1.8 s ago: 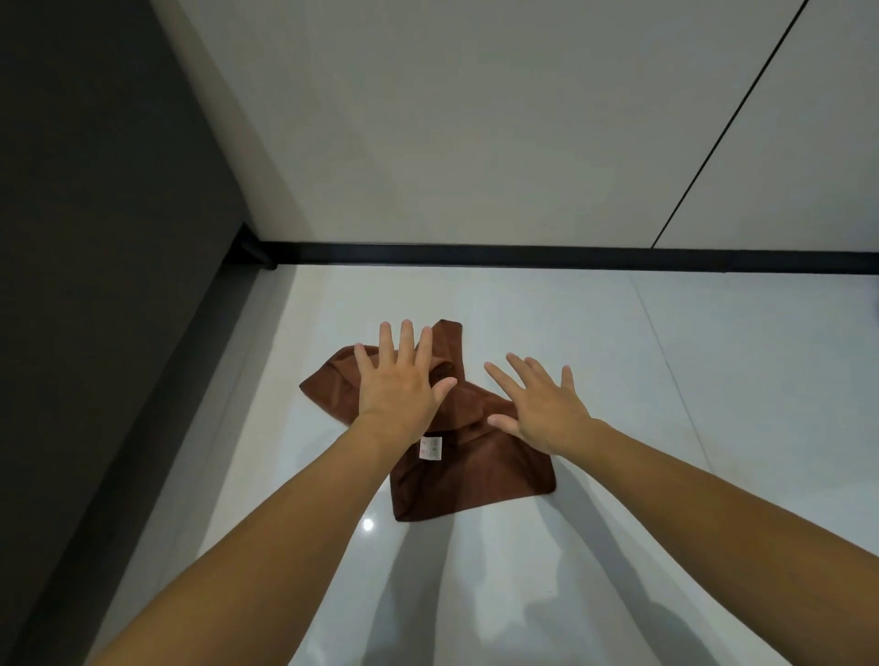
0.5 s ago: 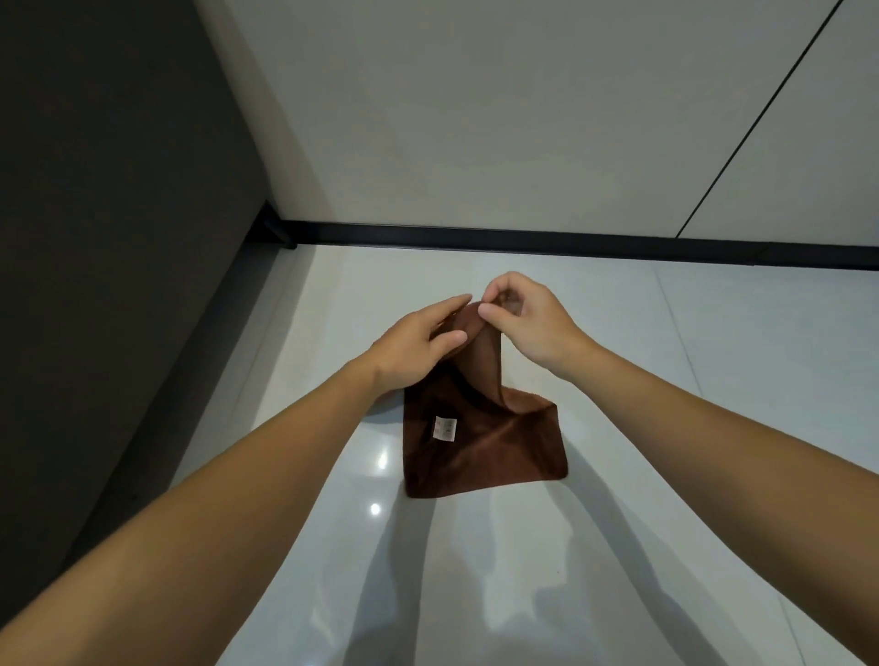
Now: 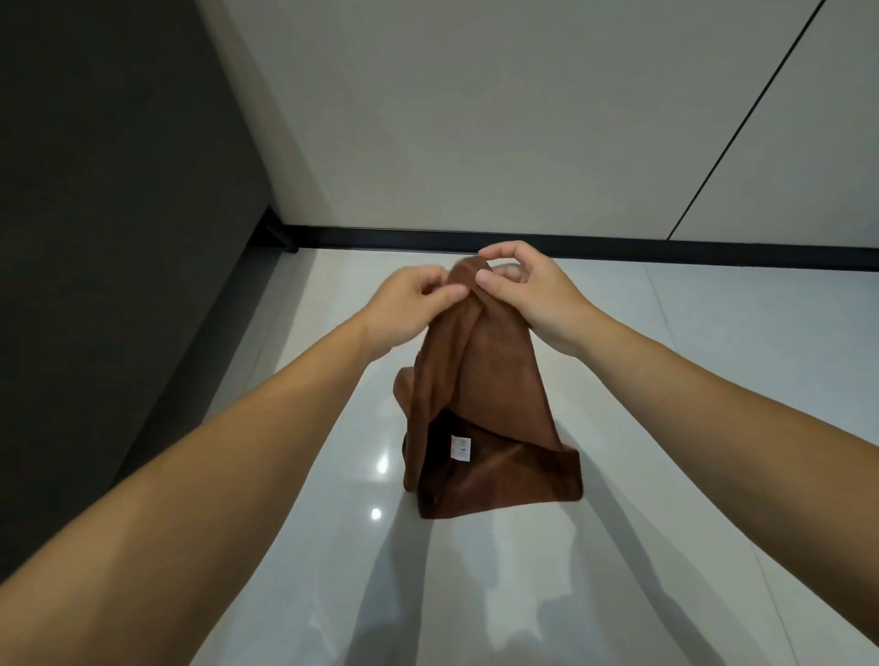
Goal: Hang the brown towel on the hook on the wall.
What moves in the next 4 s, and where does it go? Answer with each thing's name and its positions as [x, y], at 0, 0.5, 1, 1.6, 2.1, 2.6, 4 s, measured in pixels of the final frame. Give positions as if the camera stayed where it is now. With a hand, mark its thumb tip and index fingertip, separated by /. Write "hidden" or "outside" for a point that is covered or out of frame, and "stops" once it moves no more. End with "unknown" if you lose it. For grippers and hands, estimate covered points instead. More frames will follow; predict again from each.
brown towel: [483, 405] [418, 390] [441, 386] [465, 355] [470, 367] [481, 380] [466, 305]
left hand: [463, 286]/[457, 304] [437, 238]/[430, 259] [463, 244]/[447, 252] [441, 227]/[468, 247] [472, 280]/[469, 296] [506, 315]/[507, 321] [341, 218]/[343, 244]
right hand: [474, 273]/[476, 257] [460, 282]/[459, 277] [487, 223]/[487, 241] [481, 253]/[466, 273] [515, 228]/[515, 272] [495, 227]/[501, 272] [598, 203]/[619, 190]

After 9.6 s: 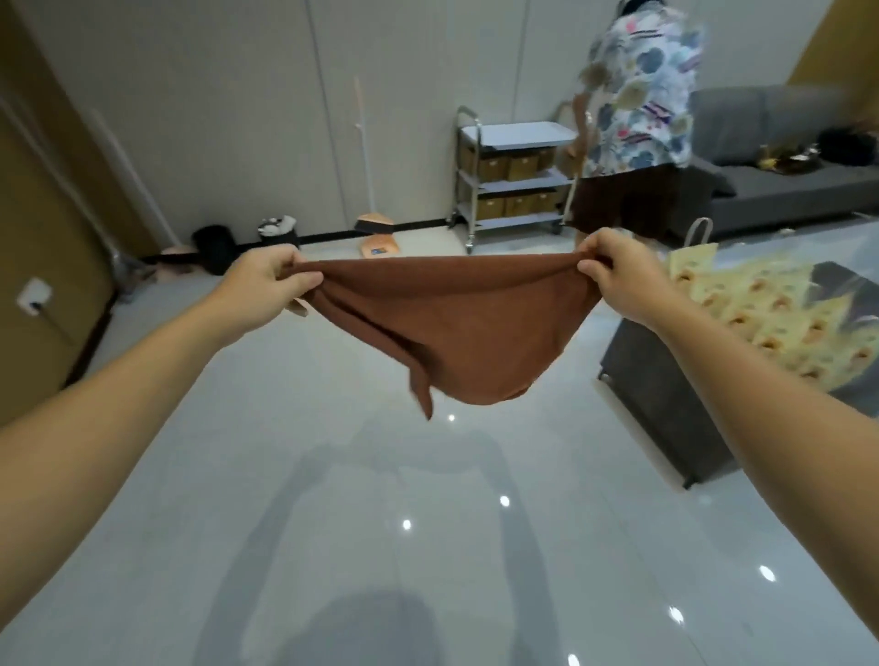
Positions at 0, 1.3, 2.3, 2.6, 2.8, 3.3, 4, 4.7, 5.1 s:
brown towel: [460, 323] [194, 188] [106, 135] [101, 113] [90, 103] [74, 92] [39, 78] outside outside
left hand: [313, 276]/[310, 283] [31, 140]/[28, 140] outside [16, 83]/[11, 85] [27, 76]/[19, 78] [14, 71]/[5, 63] outside outside outside
right hand: [583, 262]/[578, 260] [227, 92]/[219, 94] [140, 76]/[127, 77] [105, 63]/[112, 70] [97, 66]/[104, 69] [65, 52]/[65, 54] [17, 46]/[15, 50] outside outside

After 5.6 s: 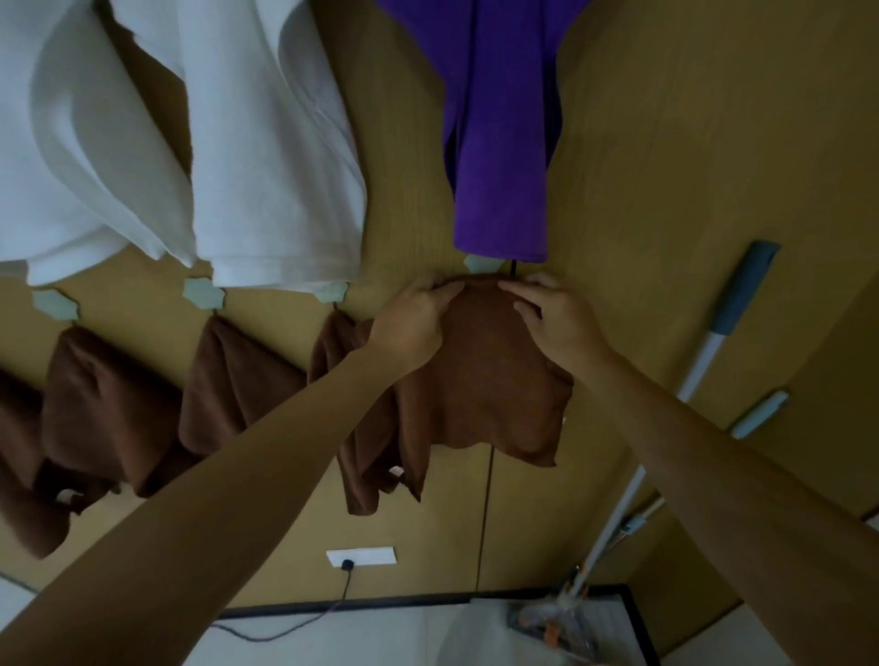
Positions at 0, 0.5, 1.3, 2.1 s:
left hand: [439, 303]/[459, 278] [448, 309]/[467, 290] [453, 325]/[450, 315] [461, 342]/[450, 334]
right hand: [518, 302]/[501, 281] [510, 302]/[494, 284] [502, 319]/[515, 310] [501, 321]/[506, 317]

